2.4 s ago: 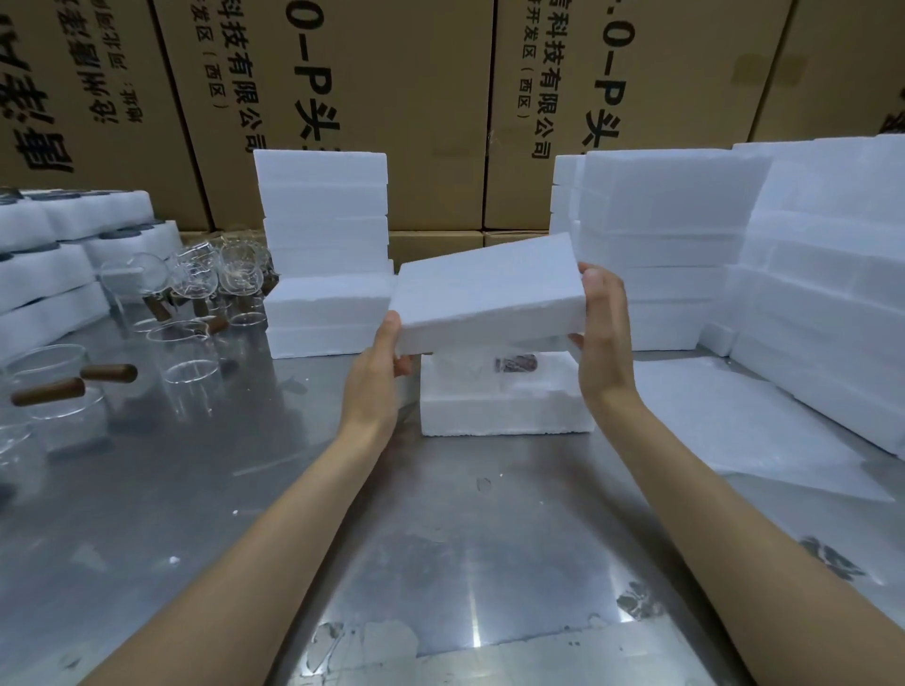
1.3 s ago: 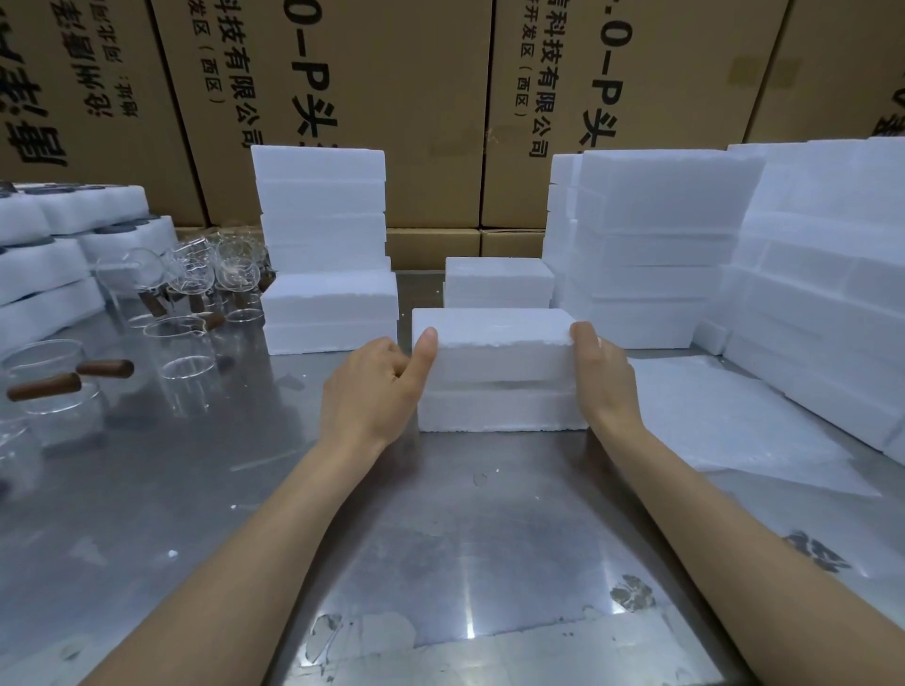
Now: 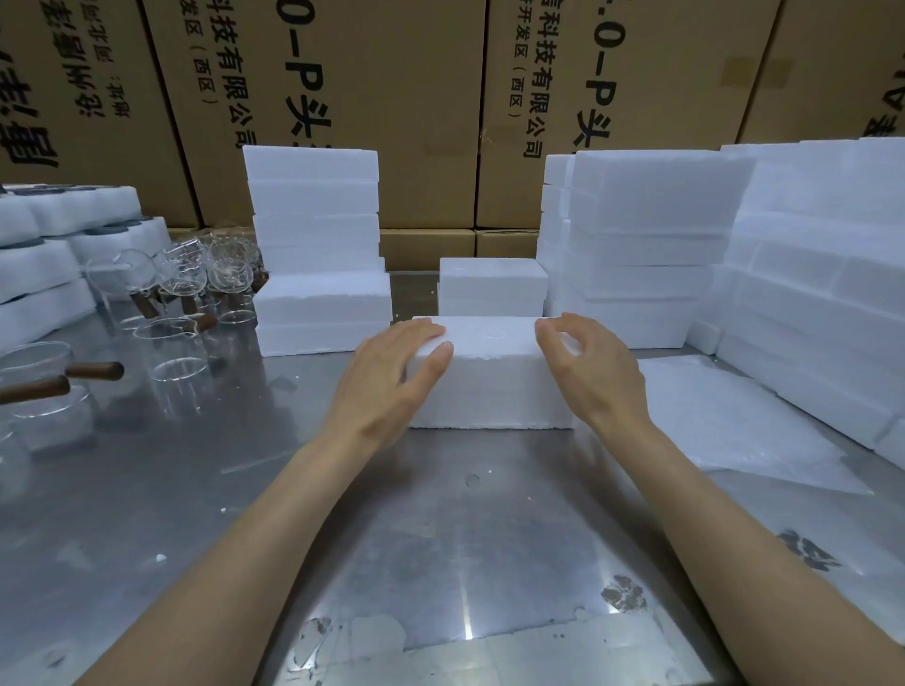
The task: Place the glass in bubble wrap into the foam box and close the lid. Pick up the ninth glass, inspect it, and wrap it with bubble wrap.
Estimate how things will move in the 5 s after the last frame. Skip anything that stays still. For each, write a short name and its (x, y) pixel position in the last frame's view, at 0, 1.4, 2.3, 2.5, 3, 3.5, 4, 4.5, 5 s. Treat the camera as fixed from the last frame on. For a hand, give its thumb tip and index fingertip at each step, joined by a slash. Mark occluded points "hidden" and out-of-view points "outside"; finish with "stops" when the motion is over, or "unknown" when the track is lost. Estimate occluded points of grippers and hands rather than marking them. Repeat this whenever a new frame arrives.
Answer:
white foam box lid: (489, 351) (474, 211) (487, 225) (488, 226) (472, 225) (498, 225) stops
white foam box base: (491, 407) (475, 252) (487, 260) (488, 259) (467, 256) (496, 257) stops
glass cup with wooden handle: (172, 349) (172, 349) (172, 349) (172, 349) (172, 349) (172, 349) (172, 349) (171, 350) (214, 345)
left hand: (447, 340)/(445, 326) (435, 195)/(440, 207) (450, 205)/(451, 219) (456, 207)/(456, 221) (444, 206)/(452, 223) (453, 301)/(456, 289) (390, 381)/(375, 346) (248, 359)/(193, 311) (226, 367)/(205, 360)
right hand: (543, 318)/(538, 330) (510, 194)/(508, 189) (529, 204)/(519, 220) (527, 201)/(519, 222) (498, 208)/(491, 199) (481, 321)/(478, 307) (475, 393)/(458, 394) (488, 388)/(466, 389) (486, 387)/(466, 388)

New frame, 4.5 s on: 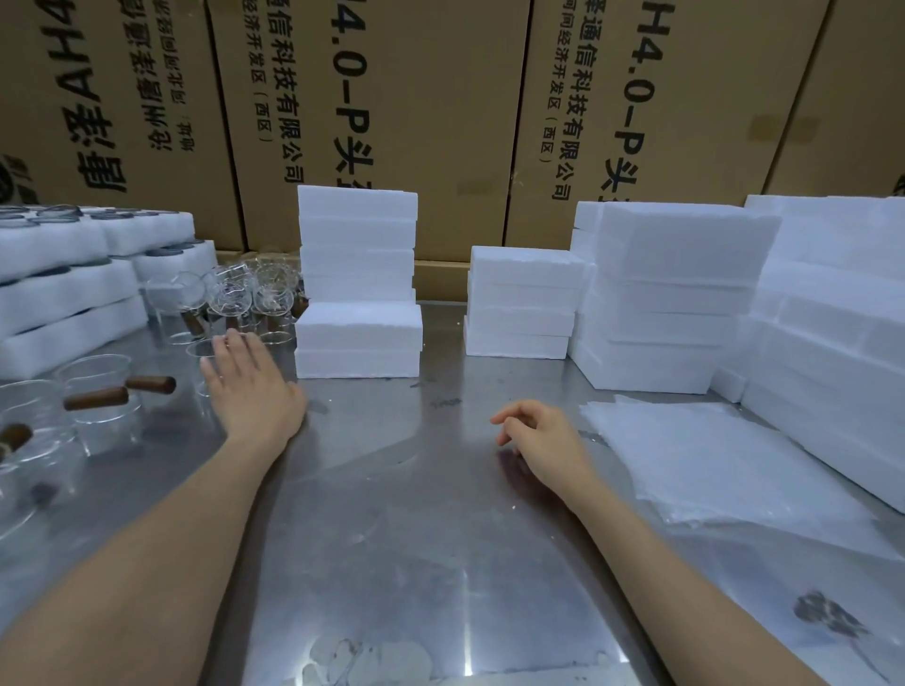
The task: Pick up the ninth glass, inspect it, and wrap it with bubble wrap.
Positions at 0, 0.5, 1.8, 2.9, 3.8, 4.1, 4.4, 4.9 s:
glass cup with wooden handle: (215, 368) (254, 365) (486, 403) (451, 410) (499, 410) (494, 411) (475, 422) (483, 420)
left hand: (287, 381)/(241, 334) (267, 387)/(248, 379) (526, 430)/(481, 340) (474, 364)/(459, 388) (499, 441)/(500, 379) (518, 449)/(502, 387) (523, 424)/(480, 398) (522, 435)/(493, 383)
right hand: (513, 424)/(492, 424) (511, 423)/(492, 423) (526, 385)/(521, 430) (515, 372)/(509, 420) (557, 378)/(541, 414) (554, 380)/(535, 415) (537, 380)/(518, 423) (538, 379)/(525, 416)

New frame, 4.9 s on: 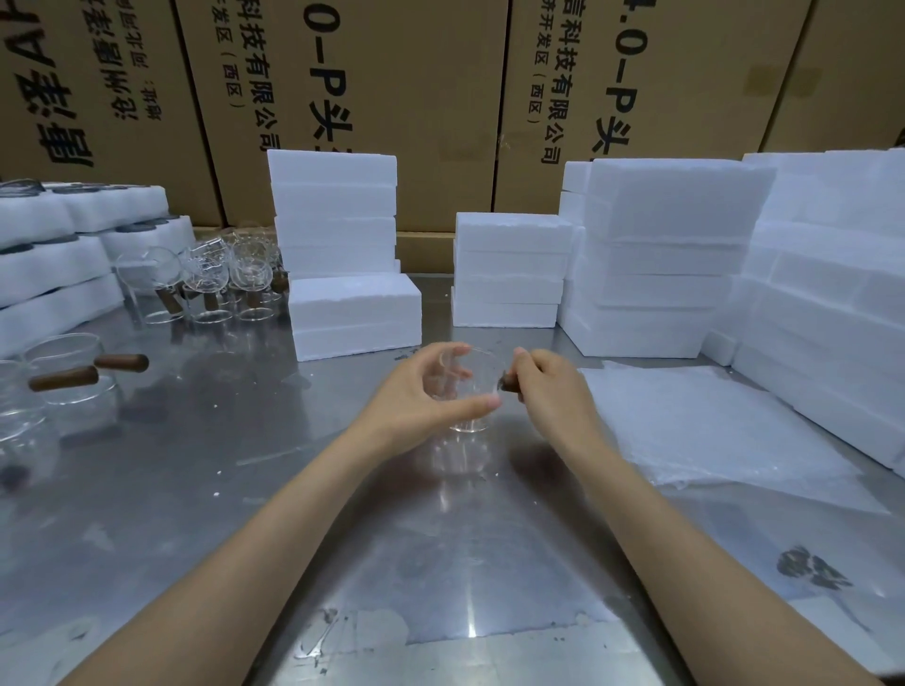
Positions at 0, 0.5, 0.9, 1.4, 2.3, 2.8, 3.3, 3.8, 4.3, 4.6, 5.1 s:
glass cup with wooden handle: (468, 389) (470, 366) (460, 362) (467, 368) (493, 344) (470, 352) (463, 362) (432, 359) (431, 367) (433, 353) (424, 345)
left hand: (504, 401)/(475, 350) (505, 364)/(474, 309) (503, 370)/(474, 340) (475, 325)/(482, 327) (496, 389)/(483, 309) (521, 375)/(469, 321) (444, 310)/(456, 327) (465, 336)/(448, 355) (464, 367)/(459, 357) (473, 350)/(459, 340) (461, 333)/(432, 319)
right hand: (522, 345)/(509, 383) (513, 358)/(504, 400) (495, 384)/(490, 406) (492, 373)/(494, 403) (499, 376)/(509, 393) (495, 384)/(500, 400) (498, 362)/(485, 403) (454, 376)/(471, 388) (451, 396)/(474, 412) (470, 351)/(492, 389) (506, 326)/(496, 393)

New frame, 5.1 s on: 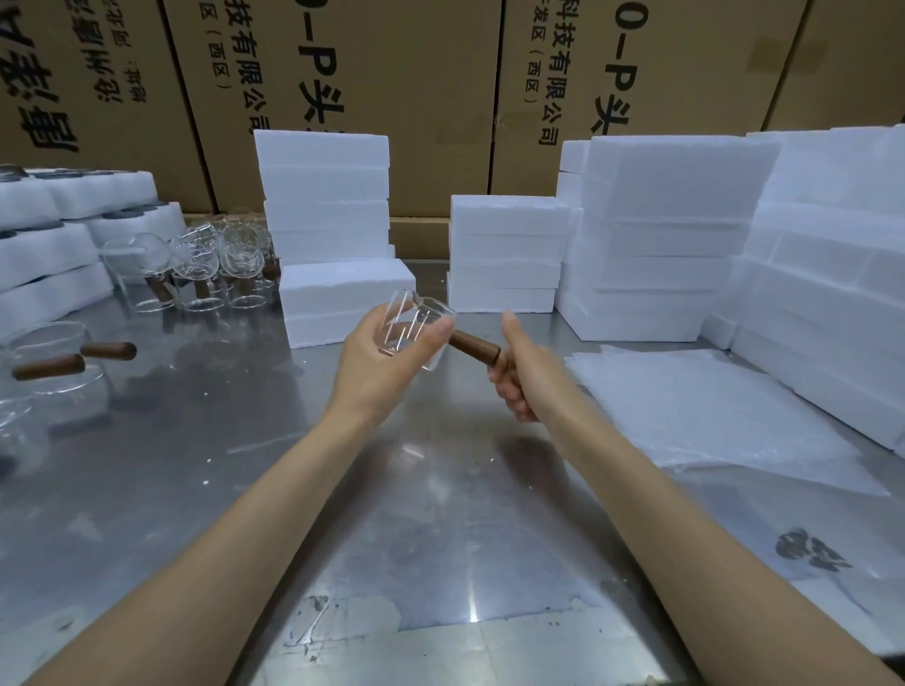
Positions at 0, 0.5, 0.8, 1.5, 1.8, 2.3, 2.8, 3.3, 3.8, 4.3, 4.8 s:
glass cup with wooden handle: (417, 330) (444, 338) (444, 333) (455, 317) (453, 315) (468, 324) (466, 328) (474, 317) (458, 322) (461, 318) (453, 320)
left hand: (454, 316)/(425, 303) (468, 373)/(411, 275) (466, 365)/(436, 292) (467, 359)/(425, 267) (459, 350)/(433, 276) (477, 356)/(436, 263) (465, 354)/(443, 294) (480, 353)/(411, 248) (462, 353)/(436, 286) (486, 360)/(438, 262) (453, 334)/(448, 317)
right hand: (501, 309)/(491, 377) (494, 319)/(490, 327) (497, 311)/(482, 323) (482, 315)/(460, 329) (484, 310)/(456, 325) (471, 319)/(468, 325) (473, 317)/(473, 318) (483, 316)/(464, 331) (478, 316)/(459, 325) (467, 330)/(474, 324) (467, 331)/(453, 327)

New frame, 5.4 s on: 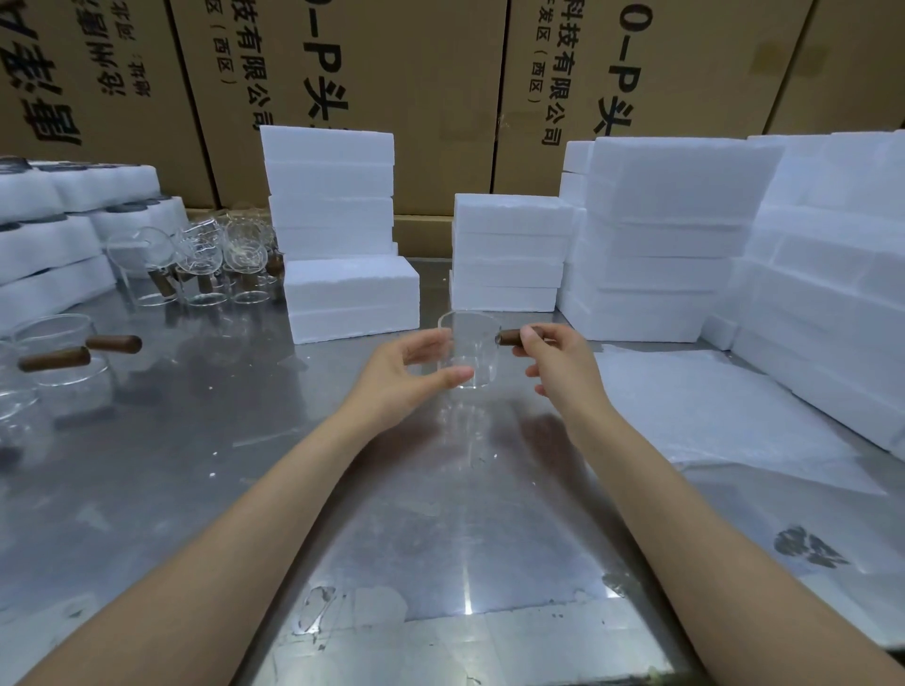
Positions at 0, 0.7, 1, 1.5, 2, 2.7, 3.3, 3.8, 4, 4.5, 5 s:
glass cup with wooden handle: (468, 349) (469, 373) stops
bubble wrap bag: (707, 407) (707, 407) (716, 407) (719, 404) (562, 293) (427, 294) (485, 294) (464, 295) (466, 310) (480, 316) (390, 306)
left hand: (469, 373)/(454, 336) (467, 375)/(443, 344) (460, 359)/(439, 336) (460, 360)/(444, 339) (414, 291)/(447, 328) (369, 293)/(375, 280) (379, 274)/(408, 278) (371, 308)/(405, 307) (378, 307)/(408, 315) (490, 342)/(460, 313) (297, 267)/(302, 260)
right hand: (529, 324)/(522, 325) (571, 344)/(581, 330) (597, 383)/(618, 366) (630, 383)/(636, 366) (549, 302)/(517, 293) (501, 316)/(485, 308) (551, 264)/(487, 292) (580, 262)/(550, 349) (463, 314)/(460, 325) (440, 345)/(472, 348) (475, 314)/(450, 331)

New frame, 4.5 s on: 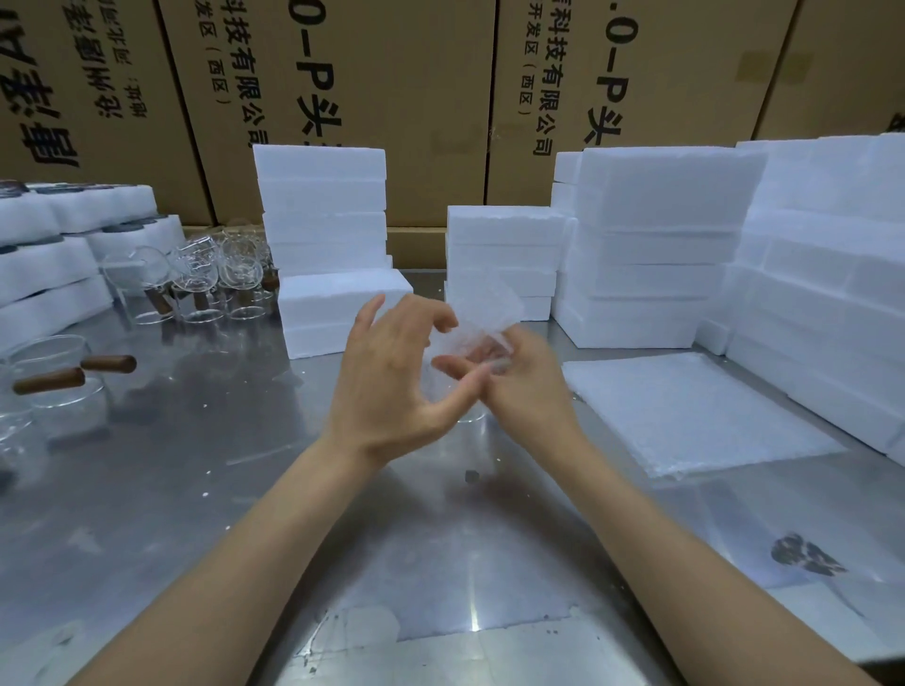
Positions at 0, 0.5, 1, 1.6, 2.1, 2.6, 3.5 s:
glass cup with wooden handle: (465, 388) (465, 388) (459, 384) (482, 348) (439, 369) (410, 389) (427, 345)
bubble wrap bag: (464, 332) (374, 324) (374, 377) (378, 410) (387, 412) (384, 387) (445, 352)
left hand: (480, 355)/(451, 327) (288, 284)/(293, 278) (398, 346)/(394, 335) (397, 364)/(379, 385) (418, 384)/(393, 414) (387, 318)/(388, 334) (382, 285)/(382, 255)
right hand: (431, 358)/(463, 360) (466, 326)/(442, 344) (504, 359)/(524, 382) (534, 311)/(531, 327) (491, 336)/(481, 351) (465, 350)/(470, 349) (475, 338)/(484, 336)

